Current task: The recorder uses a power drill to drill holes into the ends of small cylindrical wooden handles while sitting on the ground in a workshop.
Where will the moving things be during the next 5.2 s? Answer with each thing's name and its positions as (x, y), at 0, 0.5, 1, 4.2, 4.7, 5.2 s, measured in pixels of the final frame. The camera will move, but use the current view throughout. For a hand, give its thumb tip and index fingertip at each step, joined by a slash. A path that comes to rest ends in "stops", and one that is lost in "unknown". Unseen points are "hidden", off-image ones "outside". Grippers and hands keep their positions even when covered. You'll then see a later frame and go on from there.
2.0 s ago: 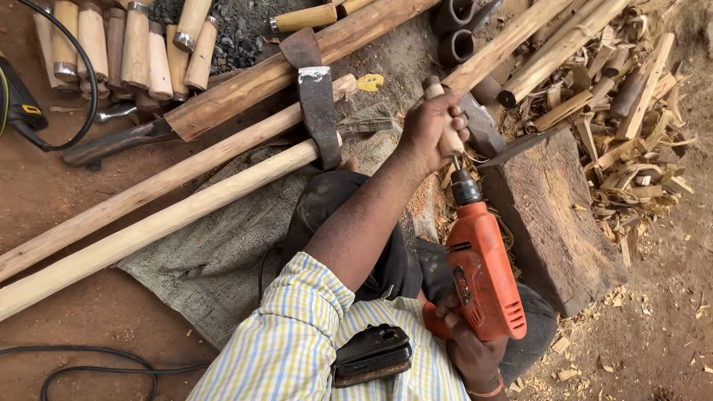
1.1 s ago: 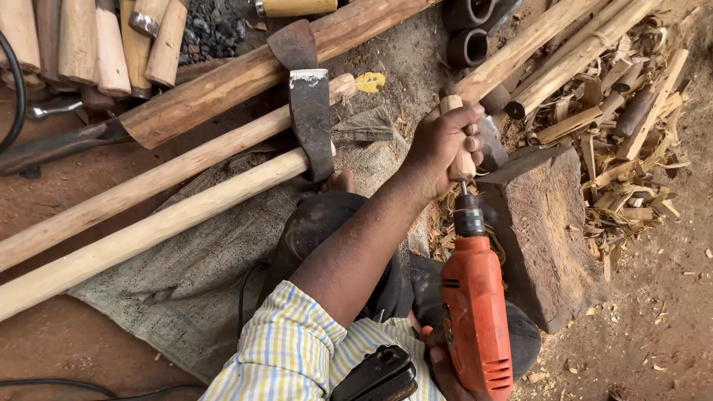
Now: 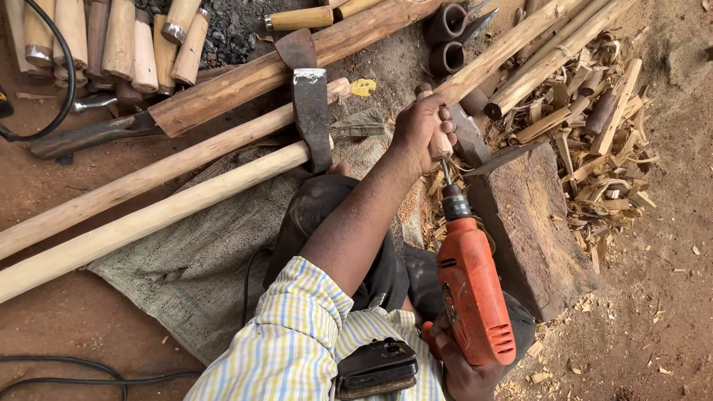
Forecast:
orange power drill: (472, 286) (466, 287) (467, 266) (485, 299) hidden hidden
short pale wooden handle: (435, 123) (435, 129) (429, 129) outside (298, 18) (298, 18)
short wooden handle with shiny metal ferrule: (182, 17) (182, 17) (182, 17) (182, 17) outside outside
left hand: (446, 96)/(442, 100) (453, 99)/(446, 102) (444, 103)/(436, 105) (252, 6)/outside (189, 24)/outside (265, 22)/outside
right hand: (445, 336)/(459, 308) (431, 334)/(446, 310) (437, 318)/(445, 297) (486, 334)/(481, 310) unknown

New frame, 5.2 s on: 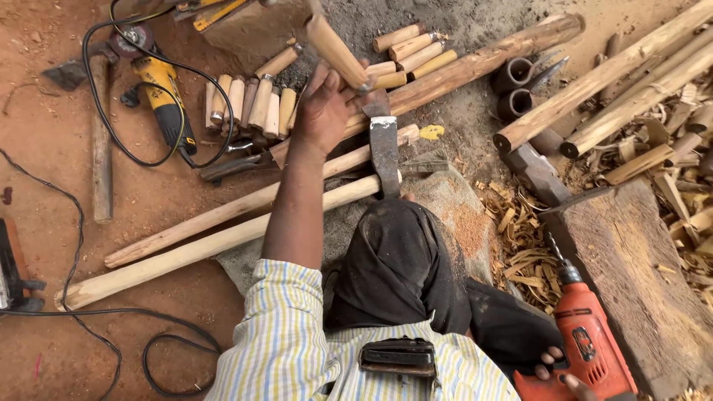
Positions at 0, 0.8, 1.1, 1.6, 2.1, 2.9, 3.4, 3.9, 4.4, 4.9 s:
orange power drill: hidden (569, 330) (553, 316) (551, 315) (553, 317) (521, 319) (513, 333) (518, 329) (539, 327) (535, 323)
short wooden handle with shiny metal ferrule: (336, 51) (462, 151) (462, 156) (465, 156) (467, 155) (470, 157) (483, 158) (487, 163) stops
left hand: (339, 77)/(344, 53) (443, 124)/(467, 129) (447, 133)/(467, 134) (448, 133)/(468, 133) (450, 133)/(471, 133) (454, 133)/(477, 134) (474, 132)/(493, 139) (480, 135)/(496, 144) (486, 135)/(495, 143) (494, 136)/(497, 144)

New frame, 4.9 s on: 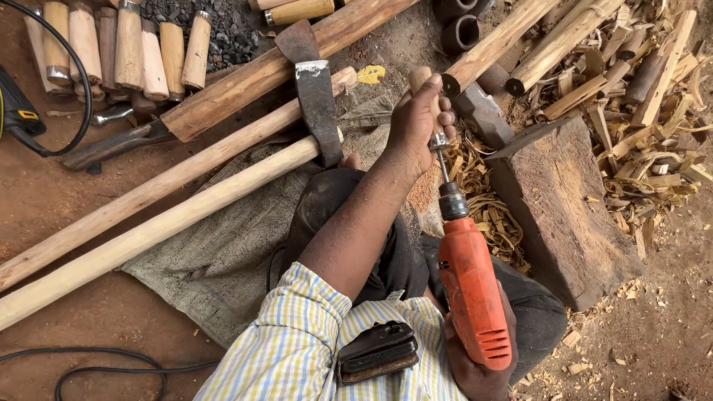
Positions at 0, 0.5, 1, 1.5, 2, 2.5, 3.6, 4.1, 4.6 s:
orange power drill: (472, 287) (467, 290) (466, 285) (471, 281) (460, 283) (461, 275) (481, 277) (488, 271) (488, 264)
left hand: (437, 77)/(439, 86) (443, 80)/(443, 90) (447, 85)/(447, 94) (432, 77)/(440, 89) (445, 86)/(443, 94) (444, 92)/(439, 99) (438, 76)/(429, 69) (431, 80)/(422, 73) (424, 76)/(413, 65)
right hand: (452, 328)/(495, 289) (452, 331)/(495, 292) (447, 321)/(492, 285) (449, 325)/(472, 294) (446, 324)/(492, 284) (451, 317)/(491, 276) (455, 328)/(464, 307) (465, 324)/(473, 296) (465, 317)/(475, 286)

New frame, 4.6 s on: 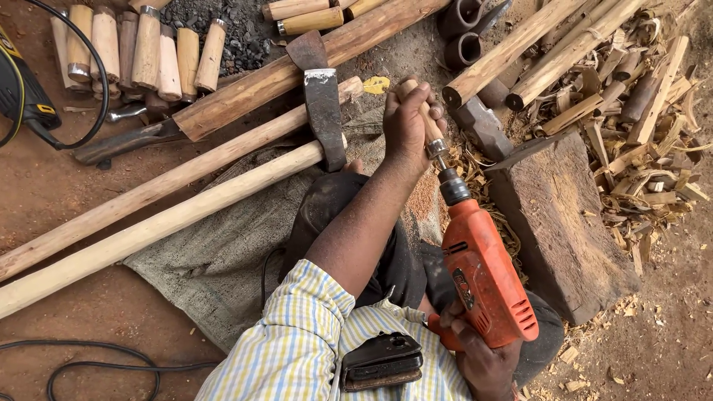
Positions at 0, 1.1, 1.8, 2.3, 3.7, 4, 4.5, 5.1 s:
orange power drill: (486, 270) (473, 259) (483, 285) (514, 298) (528, 267) (526, 241) (526, 247) (499, 280)
short wooden handle with shiny metal ferrule: (423, 117) (433, 116) (413, 98) (496, 31) (410, 116) stops
left hand: (427, 87)/(416, 78) (439, 91)/(429, 81) (421, 70)/(411, 62) (485, 62)/(463, 31) (401, 80)/(413, 96) (406, 79)/(413, 96) (404, 83)/(415, 96) (395, 88)/(419, 91)
right hand: (463, 323)/(473, 292) (444, 311)/(453, 286) (458, 335)/(466, 296) (490, 332)/(493, 299) (503, 314)/(513, 276) (511, 272)/(512, 245) (508, 284)/(515, 253) (484, 336)/(493, 296)

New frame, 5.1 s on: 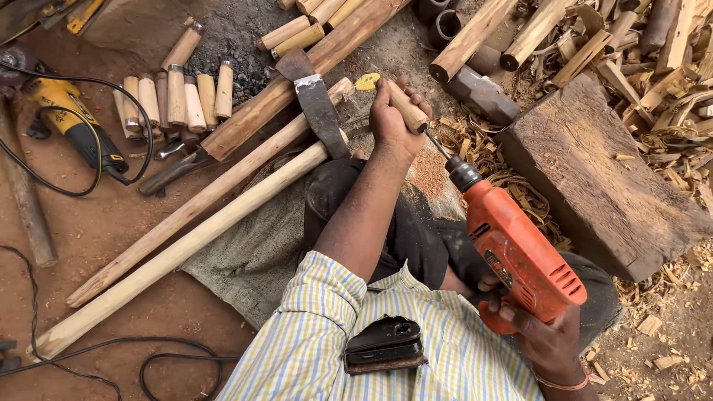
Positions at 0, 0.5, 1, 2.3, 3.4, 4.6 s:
orange power drill: (516, 245) (513, 243) (514, 242) (477, 281) (507, 266) (494, 259)
short wooden handle with shiny metal ferrule: (403, 106) (405, 104) (406, 106) (427, 109) (430, 111) (439, 111)
left hand: (378, 83)/(403, 79) (381, 82)/(405, 78) (381, 82)/(404, 79) (419, 76)/(435, 87) (429, 81)/(437, 88) (441, 89)/(443, 92)
right hand: (507, 306)/(514, 263) (502, 304)/(513, 263) (505, 302)/(515, 260) (465, 327)/(509, 281) (483, 320)/(490, 292) (472, 306)/(499, 272)

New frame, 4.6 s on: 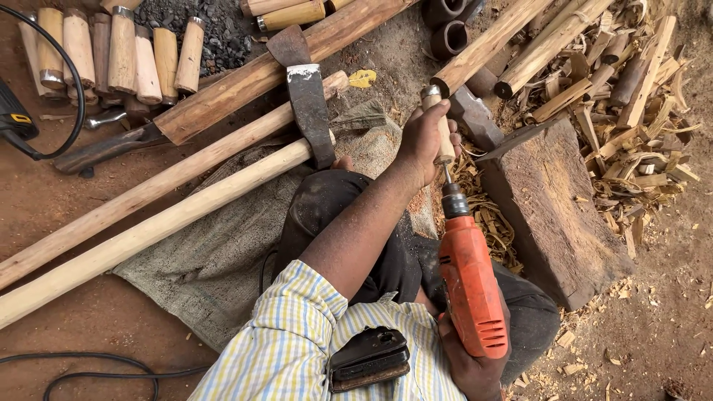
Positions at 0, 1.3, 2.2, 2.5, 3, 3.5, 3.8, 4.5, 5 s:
orange power drill: (471, 282) (469, 278) hidden hidden (486, 280) (495, 276) (499, 288) (489, 278) (503, 264)
short wooden handle with shiny metal ferrule: (439, 125) (439, 126) (435, 120) (504, 131) (448, 140) (439, 139) (435, 132) (440, 139) (440, 142)
left hand: (448, 104)/(445, 106) (455, 111)/(450, 112) (444, 103)/(446, 106) (522, 120)/(516, 115) (465, 125)/(459, 121) (450, 117)/(448, 115) (442, 105)/(441, 112) (451, 114)/(443, 115) (454, 115)/(441, 119)

